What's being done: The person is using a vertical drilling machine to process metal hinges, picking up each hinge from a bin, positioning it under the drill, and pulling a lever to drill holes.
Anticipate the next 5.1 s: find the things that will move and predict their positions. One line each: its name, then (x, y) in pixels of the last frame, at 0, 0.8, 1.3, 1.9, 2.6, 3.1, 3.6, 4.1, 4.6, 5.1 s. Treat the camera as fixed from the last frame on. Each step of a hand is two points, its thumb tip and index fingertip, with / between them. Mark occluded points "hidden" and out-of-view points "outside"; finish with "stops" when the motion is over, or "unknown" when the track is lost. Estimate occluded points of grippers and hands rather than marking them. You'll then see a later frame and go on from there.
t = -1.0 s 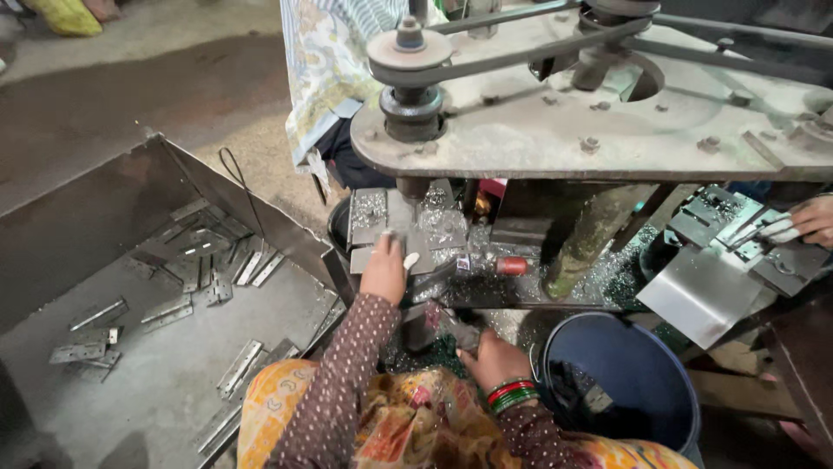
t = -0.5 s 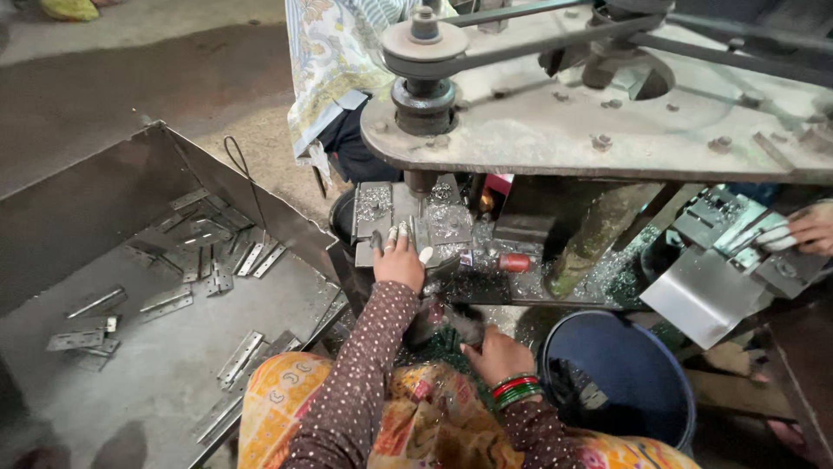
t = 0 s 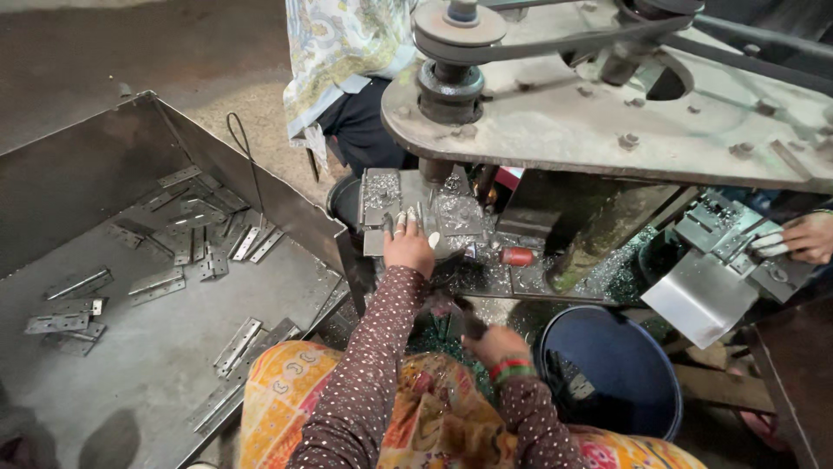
drill feed lever: (470, 324) (478, 343) (476, 336) (479, 333) (423, 320) (423, 320) hidden hidden hidden hidden
steel hinge: (414, 216) (420, 210) (419, 199) (418, 192) (431, 199) stops
looped wire tongs: (250, 160) (250, 160) (250, 160) (250, 160) (250, 160) (250, 160) (250, 160) (250, 160) (230, 143) (185, 295)
left hand: (422, 242)/(417, 226) (428, 238)/(426, 230) (425, 225)/(423, 219) (428, 226)/(426, 225) (362, 307)/(357, 298) (310, 305)/(316, 295) (259, 181)/(205, 174) (268, 158)/(231, 132) (232, 149)/(239, 130) (210, 350)/(194, 328)
right hand: (464, 341)/(483, 347) (468, 345)/(494, 352) (468, 345)/(498, 357) (468, 345)/(496, 351) (431, 334)/(448, 310) (315, 239)/(311, 206) (336, 226)/(337, 212) stops

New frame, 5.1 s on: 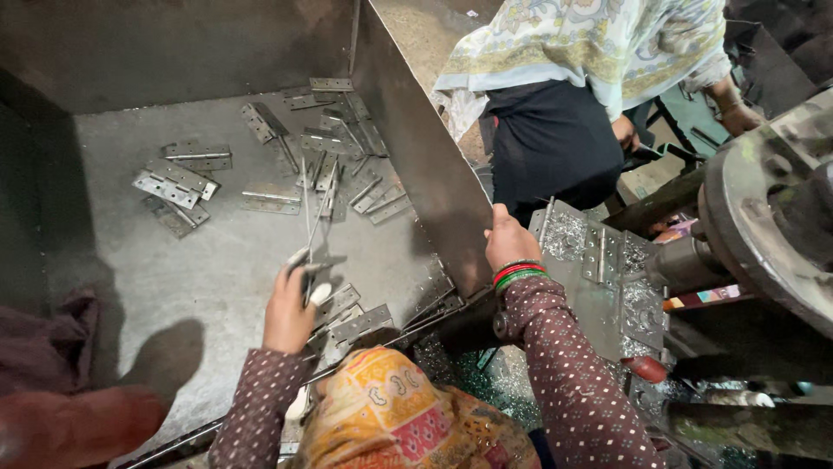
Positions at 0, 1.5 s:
looped wire tongs: (315, 224) (303, 134)
left hand: (314, 295)/(312, 266) (309, 165)/(308, 163)

